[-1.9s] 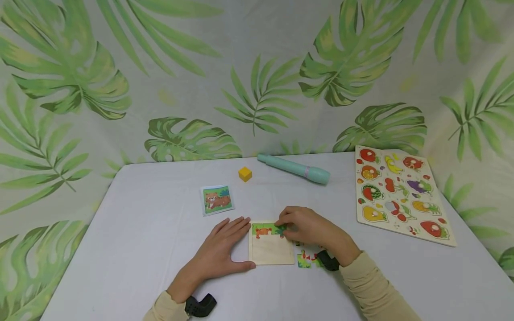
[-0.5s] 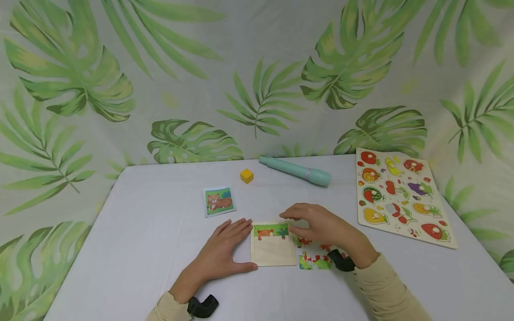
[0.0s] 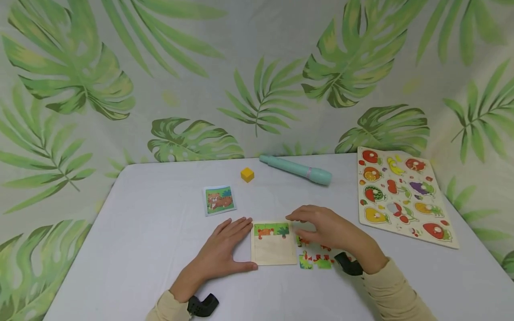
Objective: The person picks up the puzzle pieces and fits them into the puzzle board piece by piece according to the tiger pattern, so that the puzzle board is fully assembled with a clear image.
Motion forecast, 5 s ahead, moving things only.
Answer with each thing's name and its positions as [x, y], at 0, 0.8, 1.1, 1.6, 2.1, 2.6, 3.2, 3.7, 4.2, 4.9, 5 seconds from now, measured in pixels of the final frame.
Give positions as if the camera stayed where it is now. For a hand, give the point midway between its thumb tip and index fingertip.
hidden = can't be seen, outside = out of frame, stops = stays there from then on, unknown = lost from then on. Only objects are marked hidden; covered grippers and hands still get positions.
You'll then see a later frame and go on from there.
green and orange jigsaw edge piece: [303, 241] [303, 241] [303, 241] [303, 241] [303, 240] [303, 240] [301, 237] [298, 235] [294, 234] [285, 231] [283, 231]
right hand: [294, 226] [303, 234] [306, 237] [306, 239] [304, 240] [304, 240] [302, 236] [300, 234] [295, 234] [286, 230] [284, 230]

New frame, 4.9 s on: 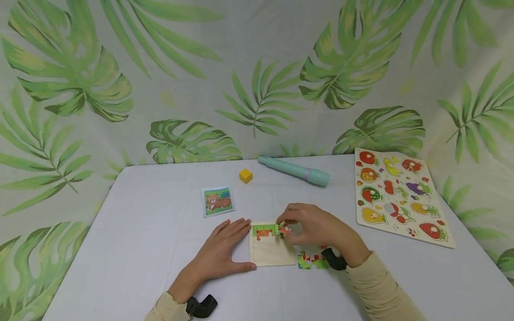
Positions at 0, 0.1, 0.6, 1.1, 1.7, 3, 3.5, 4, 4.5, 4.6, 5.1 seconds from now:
green and orange jigsaw edge piece: [284, 231] [281, 231] [275, 232] [268, 235] [263, 238] [259, 242] stops
right hand: [284, 230] [282, 230] [276, 231] [271, 232] [267, 236] [263, 242] [263, 243] [263, 243] [269, 237] [271, 237] [280, 235]

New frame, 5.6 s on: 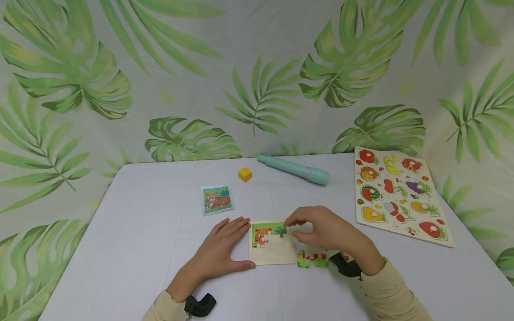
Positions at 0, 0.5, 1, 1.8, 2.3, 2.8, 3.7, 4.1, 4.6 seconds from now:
right hand: [292, 229] [301, 226] [311, 230] [321, 233] stops

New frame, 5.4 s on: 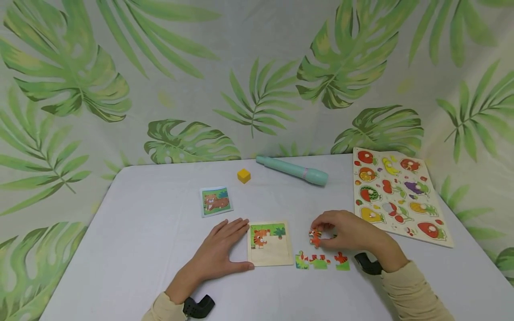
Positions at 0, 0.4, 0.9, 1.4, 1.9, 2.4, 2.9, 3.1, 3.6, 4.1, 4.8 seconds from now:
orange tiger jigsaw piece with white patch: [316, 237] [311, 235] [307, 233] [301, 231] [290, 232] [282, 236] [276, 239] [274, 239] [269, 242] stops
right hand: [318, 236] [314, 234] [310, 232] [303, 230] [293, 231] [285, 235] [278, 236] [277, 237] [273, 239] stops

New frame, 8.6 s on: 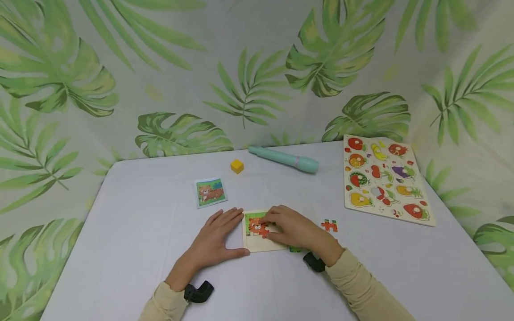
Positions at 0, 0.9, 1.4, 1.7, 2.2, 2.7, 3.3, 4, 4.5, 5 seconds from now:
right hand: [265, 229] [265, 229] [266, 229] [266, 229] [267, 229] [280, 222] [299, 211] [311, 210] [322, 214] [325, 218]

